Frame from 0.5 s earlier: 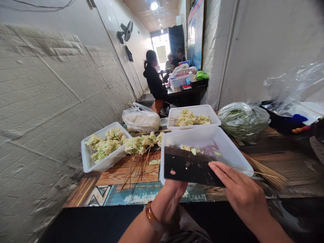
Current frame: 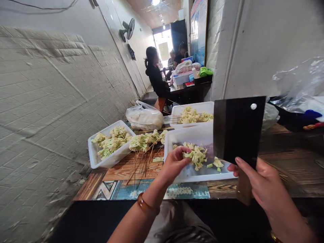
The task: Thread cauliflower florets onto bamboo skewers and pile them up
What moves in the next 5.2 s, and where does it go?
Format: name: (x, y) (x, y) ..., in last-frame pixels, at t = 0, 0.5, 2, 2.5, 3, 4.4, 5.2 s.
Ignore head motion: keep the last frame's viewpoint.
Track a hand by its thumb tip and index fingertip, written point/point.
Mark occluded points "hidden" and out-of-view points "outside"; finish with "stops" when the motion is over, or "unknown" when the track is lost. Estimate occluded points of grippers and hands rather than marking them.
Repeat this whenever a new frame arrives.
black cleaver with wooden handle: (239, 134) (237, 133) (186, 168) (191, 165) (203, 159) hidden (111, 228)
cauliflower floret with green stem: hidden hidden hidden hidden hidden (108, 146) (67, 187)
left hand: (194, 159)/(192, 153) (194, 157)/(198, 155) (187, 153)/(190, 151) unknown
right hand: (235, 159)/(236, 163) (233, 152)/(236, 155) (229, 183)/(207, 166) (233, 180)/(210, 163) (243, 176)/(222, 159) unknown

